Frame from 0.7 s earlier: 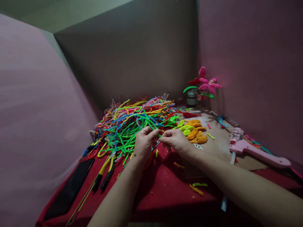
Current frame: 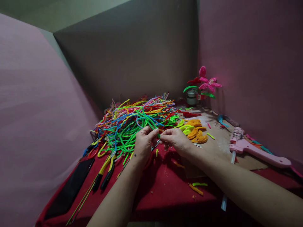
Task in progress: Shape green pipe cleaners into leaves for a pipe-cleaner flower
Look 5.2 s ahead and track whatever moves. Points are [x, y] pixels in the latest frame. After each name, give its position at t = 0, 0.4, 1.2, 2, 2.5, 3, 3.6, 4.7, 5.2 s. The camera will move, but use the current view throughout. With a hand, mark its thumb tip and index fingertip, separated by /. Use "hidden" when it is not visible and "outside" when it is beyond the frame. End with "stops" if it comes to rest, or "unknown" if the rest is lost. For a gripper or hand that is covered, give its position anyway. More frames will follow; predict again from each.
green pipe-cleaner leaf: [155, 129] [157, 129] [172, 120] [172, 121] [171, 121] [168, 118] [168, 118] [164, 121] [159, 128]
left hand: [160, 129]/[153, 135] [162, 130]/[156, 136] [167, 134]/[166, 138] [166, 136]/[166, 140] [165, 136]/[165, 139] [165, 136]/[166, 139] [168, 135]/[168, 141] [165, 137]/[164, 143] [162, 132]/[160, 138]
right hand: [160, 138]/[161, 141] [159, 140]/[164, 142] [164, 131]/[169, 132] [163, 131]/[169, 133] [163, 131]/[171, 134] [165, 128]/[168, 130] [165, 128]/[168, 130] [162, 131]/[169, 135] [159, 138]/[162, 141]

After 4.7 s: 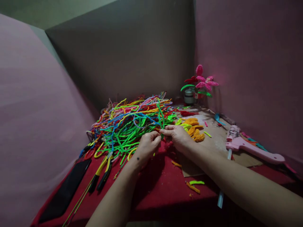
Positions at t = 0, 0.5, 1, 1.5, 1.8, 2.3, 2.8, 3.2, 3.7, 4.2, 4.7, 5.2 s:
green pipe-cleaner leaf: [161, 120] [156, 127] [155, 128] [155, 128] [156, 129] [158, 126] [159, 130] [157, 132] [155, 133] stops
left hand: [162, 136]/[161, 142] [159, 131]/[157, 137] [159, 132]/[156, 134] [159, 132]/[156, 135] [157, 131]/[155, 135] [157, 132]/[158, 129] [158, 136]/[157, 138] [152, 138]/[158, 136] [155, 139]/[154, 144] [155, 135]/[152, 138] [156, 139]/[151, 144] [160, 137]/[153, 141]
right hand: [159, 130]/[166, 135] [156, 138]/[159, 140] [157, 137]/[158, 140] [157, 138]/[158, 138] [157, 137]/[159, 137] [160, 135]/[161, 135] [161, 138]/[162, 139] [160, 140]/[160, 141] [159, 140]/[160, 144] [158, 136]/[159, 141] [156, 140]/[159, 144] [159, 137]/[161, 143]

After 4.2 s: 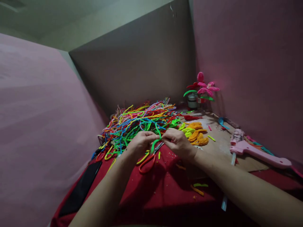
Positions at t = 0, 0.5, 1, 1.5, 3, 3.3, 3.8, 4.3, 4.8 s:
green pipe-cleaner leaf: [159, 137] [159, 134] [159, 136] [163, 131] [162, 131] [160, 133] [161, 130] [162, 143] [161, 141]
left hand: [159, 138]/[157, 141] [160, 142]/[156, 146] [164, 140]/[158, 143] [216, 183]/[206, 151] [127, 154]/[129, 150] [162, 137]/[161, 139] [159, 135]/[160, 137] [161, 141]/[160, 145] [161, 139]/[159, 143]

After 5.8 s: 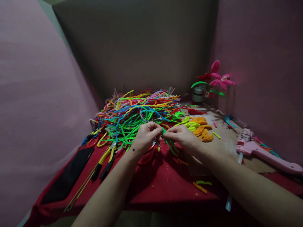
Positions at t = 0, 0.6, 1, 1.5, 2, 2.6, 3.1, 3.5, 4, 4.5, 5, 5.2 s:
green pipe-cleaner leaf: [165, 134] [165, 133] [163, 131] [162, 126] [160, 125] [162, 128] [162, 131] [161, 131] [162, 133] [172, 123] [169, 124] [168, 124]
left hand: [164, 129]/[162, 132] [164, 128]/[163, 129] [163, 127]/[162, 132] [165, 129]/[165, 129] [165, 128]/[164, 130] [163, 125]/[162, 127] [161, 125]/[159, 128] [162, 126]/[159, 128] [163, 126]/[161, 130] [170, 137]/[175, 135] [170, 136]/[175, 136] [167, 132]/[171, 131]
right hand: [163, 135]/[163, 140] [163, 138]/[165, 143] [162, 137]/[166, 143] [162, 136]/[163, 141] [165, 135]/[166, 136] [163, 133]/[165, 140] [162, 134]/[166, 142] [162, 135]/[166, 143] [162, 136]/[162, 143] [170, 126]/[169, 125] [170, 130]/[172, 132] [170, 131]/[172, 134]

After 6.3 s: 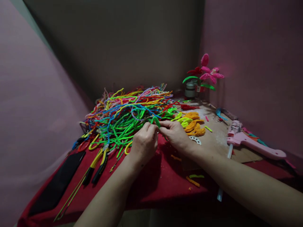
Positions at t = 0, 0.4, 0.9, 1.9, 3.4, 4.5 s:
green pipe-cleaner leaf: [156, 122] [157, 122] [159, 122] stops
left hand: [157, 131]/[158, 132] [156, 128]/[154, 120] [160, 128]/[154, 131] [161, 130]/[157, 129] [160, 130]/[159, 126] [159, 129]/[159, 130]
right hand: [161, 129]/[151, 127] [162, 129]/[158, 130] [160, 130]/[160, 133] [158, 127]/[162, 132] [160, 127]/[167, 129] [158, 124]/[163, 130]

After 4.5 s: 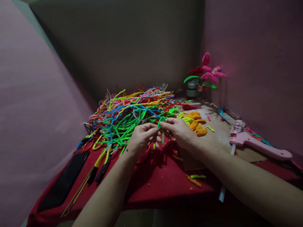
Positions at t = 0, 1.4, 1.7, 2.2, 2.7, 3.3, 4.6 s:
green pipe-cleaner leaf: [161, 124] [156, 122] [157, 122] [156, 122] [161, 126] [161, 129] [163, 130]
left hand: [161, 129]/[160, 130] [161, 129]/[159, 129] [162, 129]/[160, 128] [161, 129]/[160, 128] [163, 131]/[163, 131] [156, 133]/[159, 136] [166, 137]/[161, 141]

